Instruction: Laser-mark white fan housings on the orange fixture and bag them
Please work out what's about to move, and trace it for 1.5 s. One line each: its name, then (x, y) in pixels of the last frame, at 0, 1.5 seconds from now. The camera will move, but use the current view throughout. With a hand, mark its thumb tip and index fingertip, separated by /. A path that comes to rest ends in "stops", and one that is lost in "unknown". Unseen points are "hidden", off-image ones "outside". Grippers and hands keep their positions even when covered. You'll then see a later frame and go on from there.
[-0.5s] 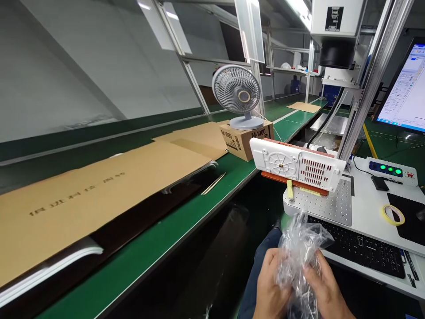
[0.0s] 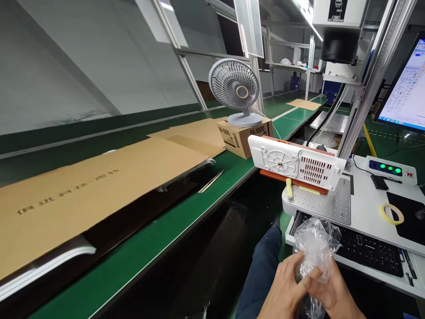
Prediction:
clear plastic bag: (315, 257) (346, 232)
left hand: (315, 294)/(315, 271) (276, 232)/(272, 224)
right hand: (307, 274)/(309, 242) (340, 226)/(346, 220)

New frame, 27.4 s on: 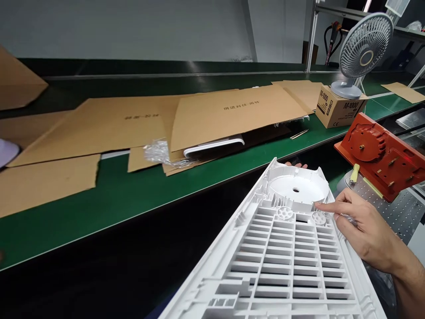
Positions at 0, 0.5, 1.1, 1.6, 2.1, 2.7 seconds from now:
white fan housing: hidden hidden (375, 169) (387, 163) (382, 160) (385, 158)
clear plastic bag: (384, 288) (407, 286) outside (405, 233) (400, 227) (402, 223)

